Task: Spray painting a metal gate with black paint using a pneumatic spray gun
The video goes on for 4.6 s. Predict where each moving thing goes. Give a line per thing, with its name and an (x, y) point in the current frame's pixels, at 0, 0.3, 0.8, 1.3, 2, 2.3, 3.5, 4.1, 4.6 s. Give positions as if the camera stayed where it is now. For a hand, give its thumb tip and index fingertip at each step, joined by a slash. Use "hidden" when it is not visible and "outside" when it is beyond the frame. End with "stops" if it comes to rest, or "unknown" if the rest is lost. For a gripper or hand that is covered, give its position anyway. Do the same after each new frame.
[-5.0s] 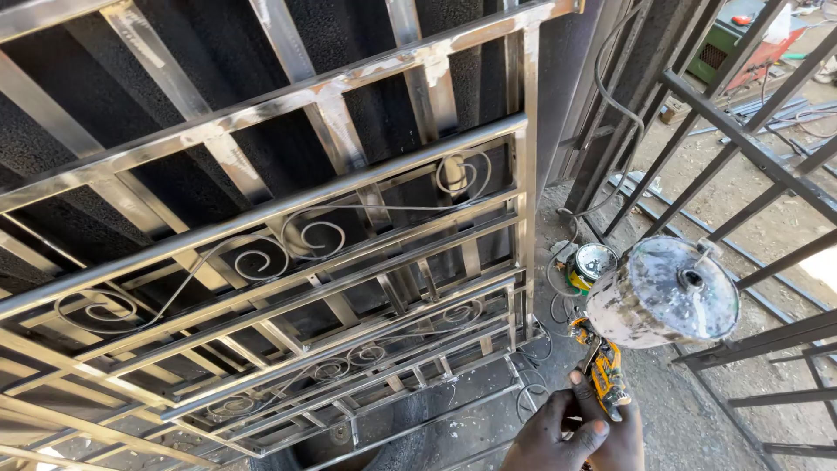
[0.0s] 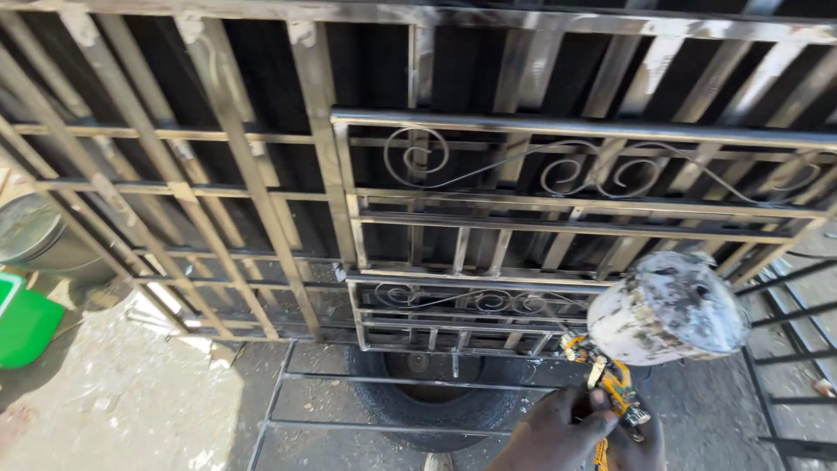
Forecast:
paint-splattered spray gun with cup: (634, 334) (642, 329) (641, 329) (609, 339) (607, 343) (614, 344) (578, 309) (487, 295) (238, 304)
left hand: (611, 417)/(602, 403) (602, 409)/(593, 396) (595, 400)/(588, 385) (592, 415)/(582, 390) (591, 425)/(583, 401) (590, 431)/(581, 414) (583, 403)/(558, 384) (483, 398)/(468, 377) (222, 391)/(253, 361)
right hand: (595, 403)/(596, 380) (588, 396)/(595, 377) (583, 385)/(593, 366) (571, 395)/(580, 373) (575, 402)/(598, 385) (586, 394)/(600, 377) (562, 381)/(559, 362) (471, 357)/(467, 357) unknown

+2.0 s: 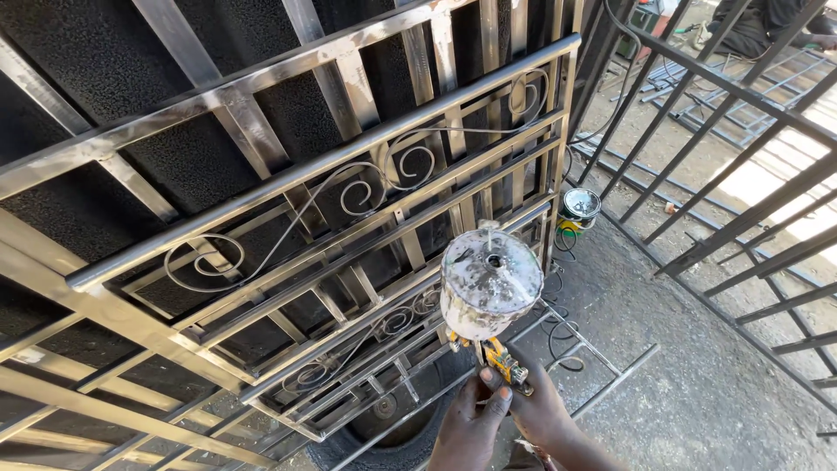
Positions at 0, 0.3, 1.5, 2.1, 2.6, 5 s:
paint-splattered spray gun with cup: (485, 309) (490, 307) (434, 306) (354, 346) outside outside
left hand: (505, 392)/(496, 370) (510, 395)/(502, 380) (479, 387)/(463, 376) (387, 456)/(385, 429) outside outside
right hand: (489, 376)/(503, 345) (488, 368)/(497, 340) (453, 380)/(448, 360) (380, 407)/(379, 408) unknown

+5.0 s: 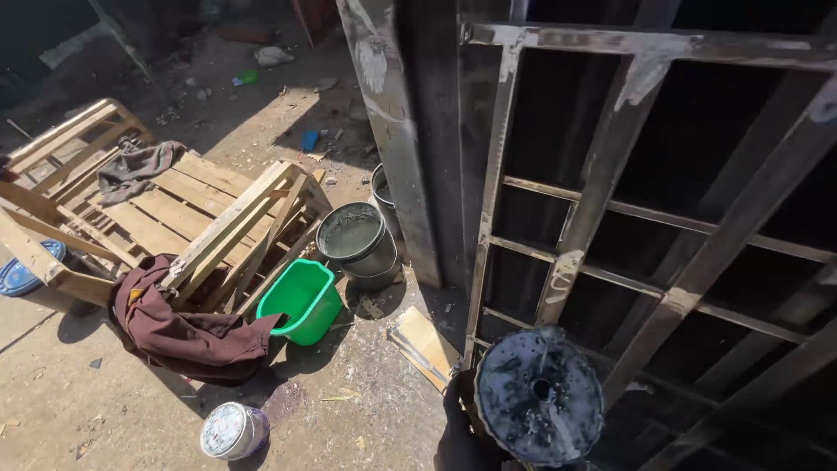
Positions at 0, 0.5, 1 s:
paint-splattered spray gun with cup: (530, 403) (559, 396) (515, 437)
left hand: (506, 425)/(465, 382) (605, 470)/(553, 410) outside

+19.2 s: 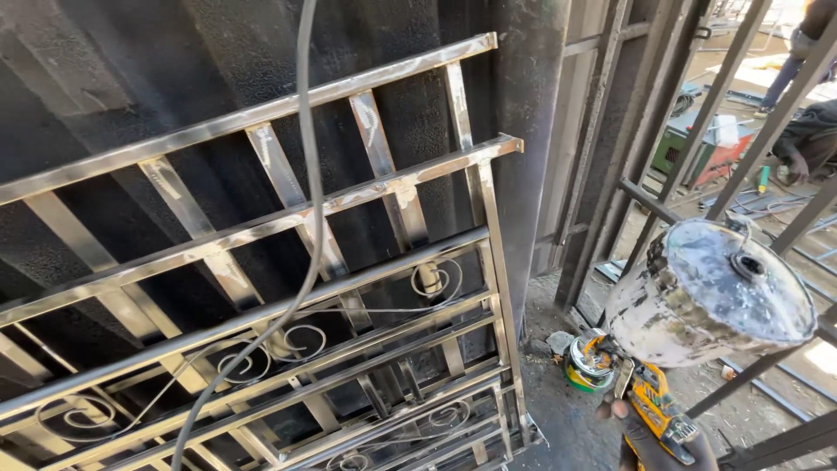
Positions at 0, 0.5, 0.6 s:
paint-splattered spray gun with cup: (674, 327) (705, 374) (701, 387)
right hand: (618, 396)/(615, 392) (626, 448)/(633, 429) (619, 461)/(631, 439)

